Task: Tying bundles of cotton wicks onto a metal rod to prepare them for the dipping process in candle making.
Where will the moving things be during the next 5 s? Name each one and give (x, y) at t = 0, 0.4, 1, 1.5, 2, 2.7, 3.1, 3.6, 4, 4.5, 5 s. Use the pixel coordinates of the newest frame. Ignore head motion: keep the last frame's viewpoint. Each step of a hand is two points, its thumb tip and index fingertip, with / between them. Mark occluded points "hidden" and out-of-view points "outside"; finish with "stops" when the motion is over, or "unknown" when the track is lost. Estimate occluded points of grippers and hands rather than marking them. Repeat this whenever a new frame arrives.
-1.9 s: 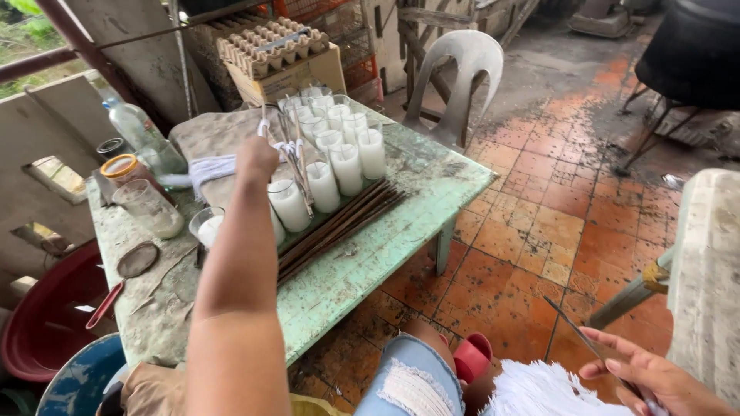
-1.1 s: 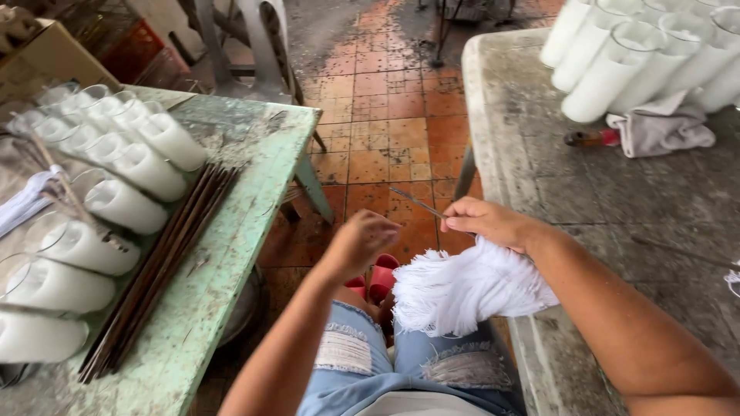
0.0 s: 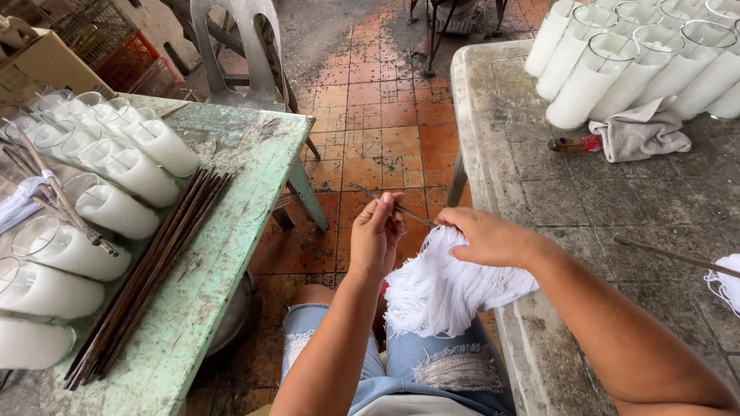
thin metal rod: (416, 216) (419, 198) (417, 213) (413, 214) (413, 210) (417, 202) (406, 214) stops
small bunch of white cotton wicks: hidden hidden hidden hidden (411, 237) (383, 242) (428, 232) stops
left hand: (388, 195)/(402, 197) (424, 245)/(424, 239) (426, 239)/(426, 237) (417, 239)/(419, 240) (393, 229)/(402, 238) (320, 282)/(318, 279) (383, 257)/(368, 219) (379, 265)/(357, 224) (378, 266)/(351, 225) (377, 265)/(353, 226) (382, 258)/(370, 221)
right hand: (451, 255)/(440, 225) (454, 237)/(438, 221) (443, 234)/(430, 220) (432, 231)/(436, 236) (435, 233)/(436, 237) (443, 220)/(442, 224) (434, 234)/(436, 239) stops

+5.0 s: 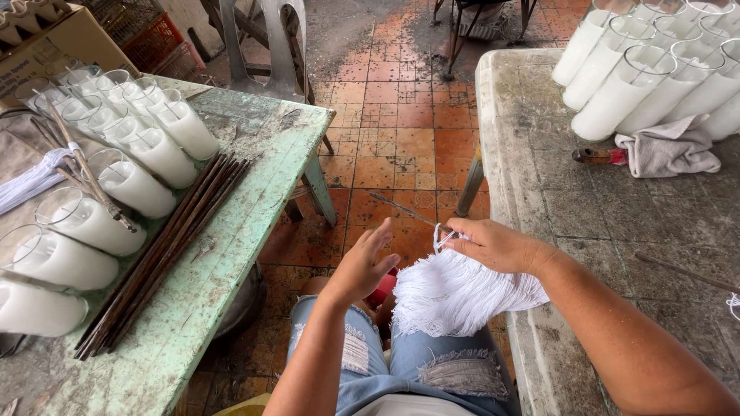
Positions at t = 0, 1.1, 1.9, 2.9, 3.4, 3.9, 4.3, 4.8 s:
thin metal rod: (419, 216) (427, 204) (427, 209) (430, 212) (430, 211) (430, 212) (429, 213) (437, 216)
small bunch of white cotton wicks: (441, 238) (431, 238) (437, 236) (433, 239) (434, 239) (433, 239) (437, 239) (422, 228)
left hand: (396, 257)/(387, 219) (421, 235)/(432, 243) (435, 244)/(442, 249) (430, 247)/(436, 247) (426, 242)/(437, 240) (422, 240)/(429, 246) (433, 240)/(439, 242) (434, 242)/(436, 235)

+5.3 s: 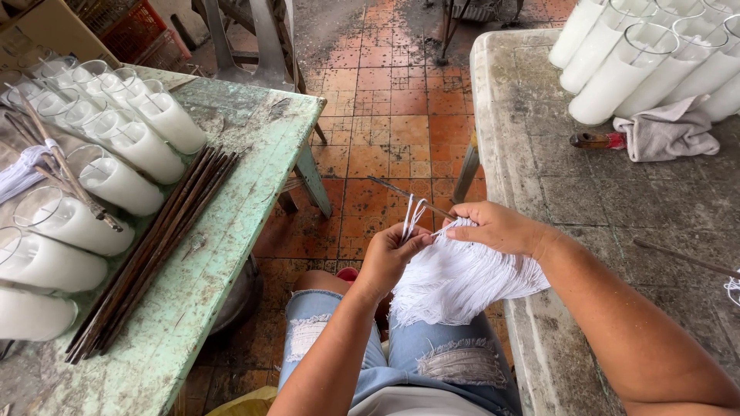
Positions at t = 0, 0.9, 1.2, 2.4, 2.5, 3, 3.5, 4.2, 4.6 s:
left hand: (434, 236)/(432, 235) (442, 242)/(435, 236) (444, 240)/(438, 237) (397, 222)/(414, 221) (395, 220)/(412, 220) (401, 224)/(410, 220) (403, 222)/(414, 225) (404, 214)/(415, 220) (450, 242)/(440, 235)

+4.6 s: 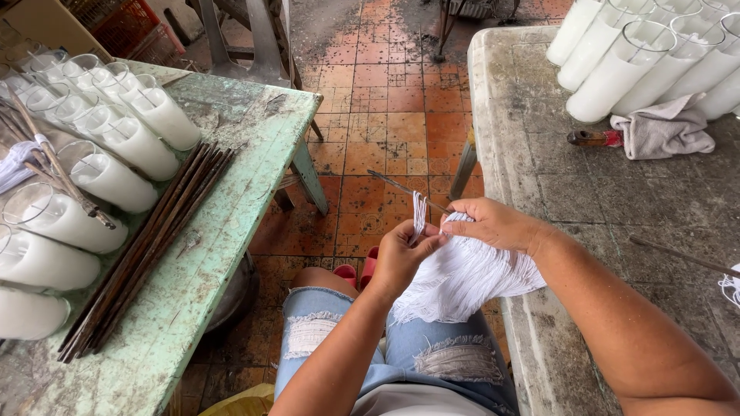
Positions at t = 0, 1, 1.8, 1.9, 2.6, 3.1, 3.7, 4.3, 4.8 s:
small bunch of white cotton wicks: (419, 215) (402, 203) (418, 210) (412, 206) (424, 213) (417, 207) (420, 210) stops
left hand: (447, 240)/(437, 233) (405, 204)/(413, 212) (427, 222)/(430, 226) (418, 212)/(427, 222) (444, 226)/(442, 227) (420, 216)/(422, 220) (434, 222)/(429, 223) (438, 232)/(435, 235) (427, 223)/(428, 234)

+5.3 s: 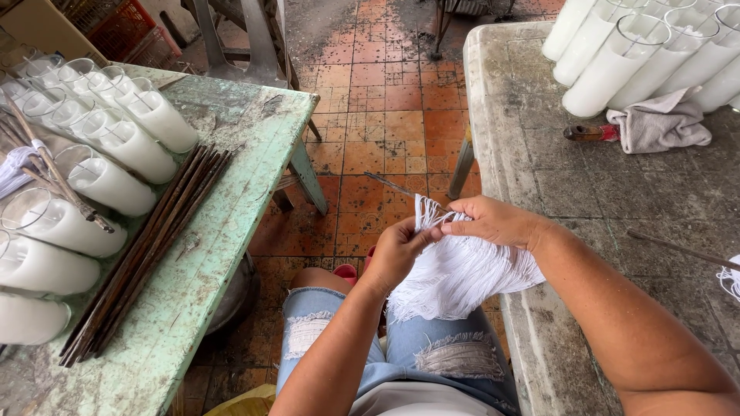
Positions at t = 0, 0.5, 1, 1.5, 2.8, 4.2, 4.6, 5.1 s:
thin metal rod: (432, 205) (430, 203) (429, 203) (429, 208) (398, 233) (410, 223) (410, 230) (441, 237)
large bundle of white cotton wicks: (460, 269) (459, 269) (458, 271) (457, 274) (436, 302) (446, 290) stops
long wooden stick: hidden hidden hidden hidden hidden (272, 249) (281, 244) (324, 234)
small bunch of white cotton wicks: (425, 214) (418, 215) (417, 214) (383, 218) (411, 242) (418, 232) (421, 238) (421, 227)
left hand: (446, 228)/(439, 236) (441, 237)/(434, 234) (429, 225)/(427, 229) (353, 245)/(358, 237) (403, 246)/(414, 234) (233, 252)/(224, 262) (246, 238)/(229, 248) (279, 235)/(287, 227)
right hand: (441, 226)/(431, 220) (440, 216)/(435, 214) (440, 224)/(438, 222) (448, 209)/(460, 230) (429, 218)/(397, 235) (440, 236)/(407, 234) (430, 235)/(408, 239) (462, 173)/(414, 220)

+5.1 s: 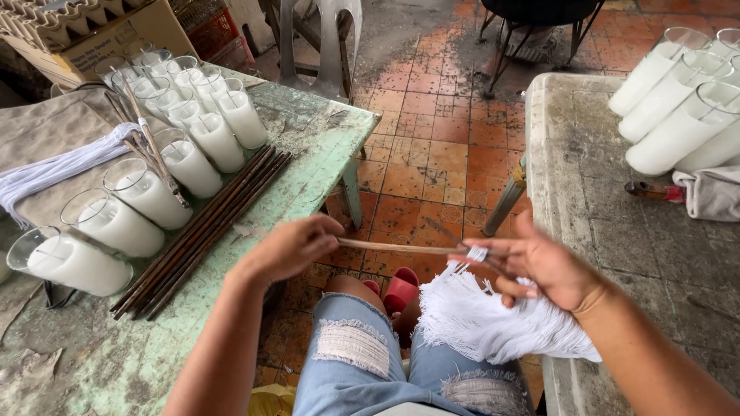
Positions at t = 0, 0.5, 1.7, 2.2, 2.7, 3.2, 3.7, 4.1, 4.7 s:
thin metal rod: (495, 268) (471, 256) (482, 232) (481, 195) hidden hidden hidden hidden hidden
long wooden stick: (376, 246) (361, 247) (230, 145) (500, 244) (493, 255) (500, 242) (504, 243) (506, 242) (510, 246)
small bunch of white cotton wicks: (475, 255) (412, 220) (215, 124) (484, 238) (466, 250) (470, 241) (482, 245) stops
left hand: (336, 239)/(342, 233) (356, 264)/(367, 240) (231, 195)/(247, 170) (525, 288)/(515, 286) (465, 229)/(469, 227) (464, 245)/(466, 248) (472, 253)/(471, 257) stops
right hand: (527, 209)/(467, 248) (528, 226)/(457, 233) (501, 249)/(493, 251) (501, 227)/(499, 239) (485, 243)/(495, 259) (484, 244)/(491, 254) stops

